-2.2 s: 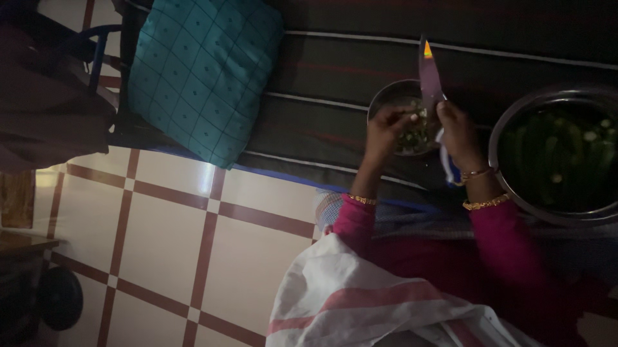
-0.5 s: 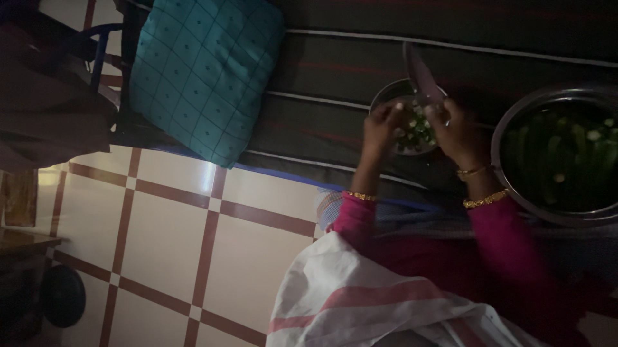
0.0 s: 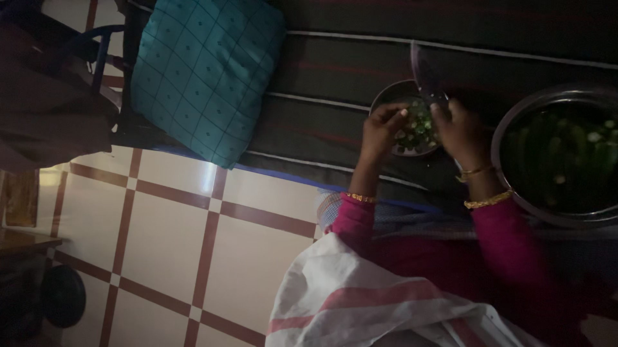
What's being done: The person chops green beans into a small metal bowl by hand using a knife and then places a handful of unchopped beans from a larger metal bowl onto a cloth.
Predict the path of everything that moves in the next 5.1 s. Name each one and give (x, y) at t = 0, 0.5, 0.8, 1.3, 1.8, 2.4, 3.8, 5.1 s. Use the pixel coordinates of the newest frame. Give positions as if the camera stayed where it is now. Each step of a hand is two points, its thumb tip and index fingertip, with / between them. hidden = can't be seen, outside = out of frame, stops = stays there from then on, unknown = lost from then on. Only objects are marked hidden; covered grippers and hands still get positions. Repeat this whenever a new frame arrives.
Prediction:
short green okra pods: (401, 114) (410, 114) (413, 115) (415, 115) (415, 114) (402, 115) (414, 114) (414, 114)
left hand: (403, 113)/(405, 107) (412, 116)/(414, 108) (414, 116)/(419, 109) (417, 114)/(422, 108) (417, 114)/(422, 110) (407, 111)/(410, 104) (415, 114)/(420, 109) (416, 114)/(420, 110)
right hand: (434, 108)/(441, 113) (435, 111)/(425, 116) (420, 118)/(425, 112) (421, 116)/(425, 110) (421, 114)/(421, 115) (441, 106)/(443, 114) (420, 117)/(423, 115) (421, 113)/(415, 114)

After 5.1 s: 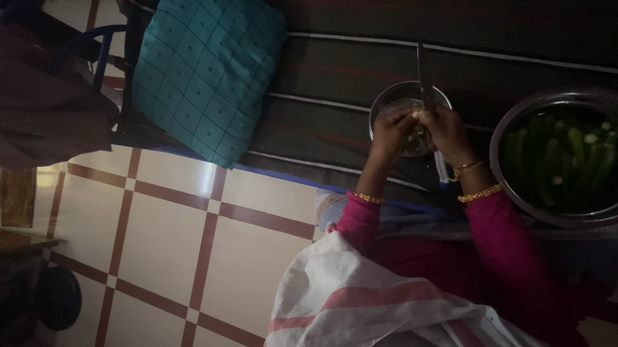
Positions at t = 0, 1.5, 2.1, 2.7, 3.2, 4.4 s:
left hand: (415, 113)/(419, 109) (418, 115)/(419, 110) (418, 116)/(425, 113) (404, 116)/(406, 110) (413, 119)/(412, 116) (416, 115)/(421, 114)
right hand: (421, 112)/(415, 114) (424, 115)/(424, 113) (423, 114)/(420, 121) (437, 106)/(440, 112) (438, 106)/(425, 112) (422, 113)/(419, 120)

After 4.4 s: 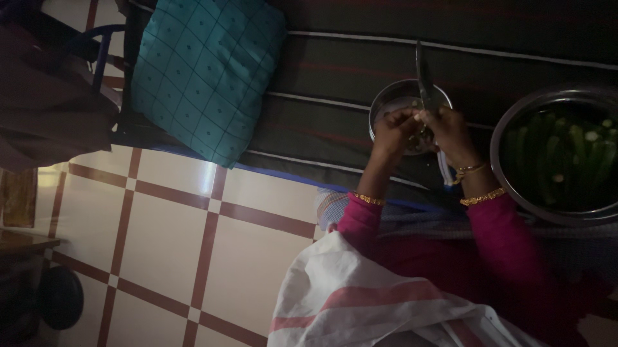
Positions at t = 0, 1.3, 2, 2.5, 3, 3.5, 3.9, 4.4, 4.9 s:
blue-handled kitchen knife: (431, 109) (433, 104) (496, 146) (587, 187) (516, 166) (486, 156) (417, 127) (418, 123) (418, 120)
blue checked cloth: (572, 249) (572, 249) (572, 249) (572, 249) (572, 249) (572, 249) (605, 239) (599, 244) (601, 246)
left hand: (417, 115)/(422, 114) (404, 118)/(404, 110) (422, 126)/(415, 128) (484, 139)/(486, 131) (489, 170)/(488, 166) (472, 180)/(468, 156) (431, 148)/(411, 116) (421, 135)/(406, 115) (493, 175)/(495, 167)
right hand: (423, 113)/(419, 120) (437, 112)/(444, 112) (491, 148)/(487, 144) (583, 184)/(574, 180) (515, 181)/(510, 174) (544, 179)/(551, 160) (616, 220)/outside outside outside

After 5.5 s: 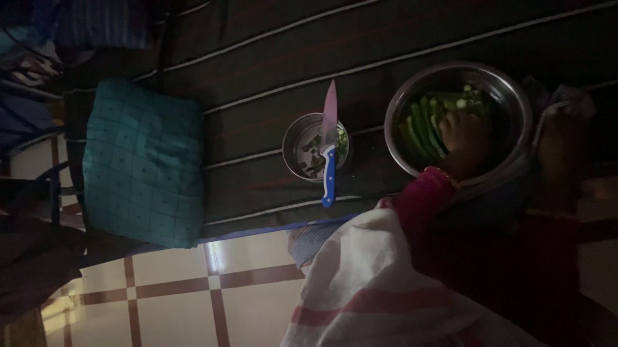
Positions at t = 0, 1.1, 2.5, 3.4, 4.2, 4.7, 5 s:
blue checked cloth: (521, 178) (537, 145) (543, 136) (534, 138) stops
handful of green okra pods: (464, 120) (498, 106) (493, 112) (469, 111) (445, 95) (447, 100) (446, 101)
left hand: (492, 137)/(470, 122) (482, 120)/(490, 110) (477, 127)/(479, 119) (471, 99)/(473, 101) (456, 84)/(461, 92) (461, 97)/(461, 95) (455, 96)/(457, 94)
right hand: (549, 120)/(557, 123) (490, 131)/(504, 118) (538, 97)/(524, 92) (469, 115)/(478, 117) (474, 123)/(480, 142) (478, 125)/(475, 121) (480, 130)/(482, 124)

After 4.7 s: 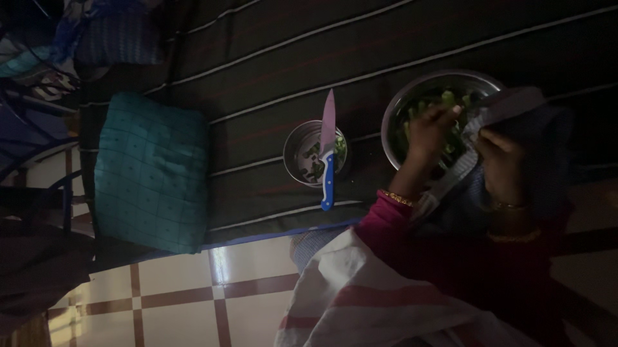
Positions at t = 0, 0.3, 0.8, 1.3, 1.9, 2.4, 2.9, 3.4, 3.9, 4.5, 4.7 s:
blue checked cloth: (529, 149) (530, 149) (502, 159) (499, 164) (530, 156) (535, 154) (517, 179) (525, 189) (480, 218) stops
handful of green okra pods: (446, 114) (445, 115) (422, 100) (435, 110) (450, 121) (447, 115) (431, 119) (426, 135) (404, 139) (341, 139) (345, 143)
left hand: (459, 111)/(459, 110) (453, 110)/(455, 108) (432, 100)/(428, 93) (447, 115)/(448, 102) (463, 123)/(463, 116) (464, 119)/(464, 114) (445, 119)/(449, 120) (432, 137)/(435, 134) (407, 143)/(404, 133) (339, 144)/(336, 136) (344, 147)/(340, 137)
right hand: (477, 138)/(474, 134) (478, 143)/(480, 137) (505, 144)/(505, 137) (525, 130)/(524, 127) (481, 137)/(487, 139) (485, 142)/(489, 142) (569, 127)/(581, 125) (564, 138)/(574, 139) (469, 140)/(470, 137) (360, 153)/(355, 144) (363, 148)/(362, 137)

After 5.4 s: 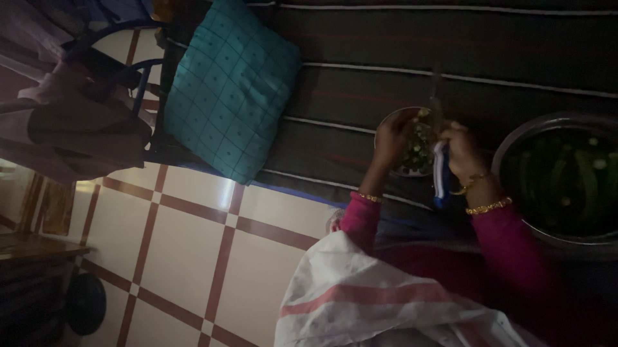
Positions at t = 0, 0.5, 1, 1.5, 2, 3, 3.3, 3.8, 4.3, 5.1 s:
blue-handled kitchen knife: (437, 133) (421, 125) (427, 127) (422, 127) (415, 126) (474, 143) (439, 136) (422, 132) (416, 132) (415, 131)
handful of green okra pods: (412, 119) (405, 119) (409, 123) (408, 123) (402, 126) (395, 133) (405, 134) stops
left hand: (412, 122)/(414, 112) (407, 120)/(409, 109) (413, 125)/(415, 120) (412, 128)/(416, 120) (407, 127)/(409, 123) (407, 135)/(405, 125) (413, 137)/(414, 126) (411, 136)/(412, 129) (410, 135)/(415, 127) (410, 132)/(412, 124)
right hand: (441, 132)/(437, 127) (425, 120)/(417, 120) (419, 126)/(420, 126) (416, 127)/(416, 133) (415, 130)/(424, 141) (472, 136)/(481, 144) (445, 130)/(440, 137) (429, 130)/(425, 134) (414, 136)/(418, 137) (414, 129)/(414, 135)

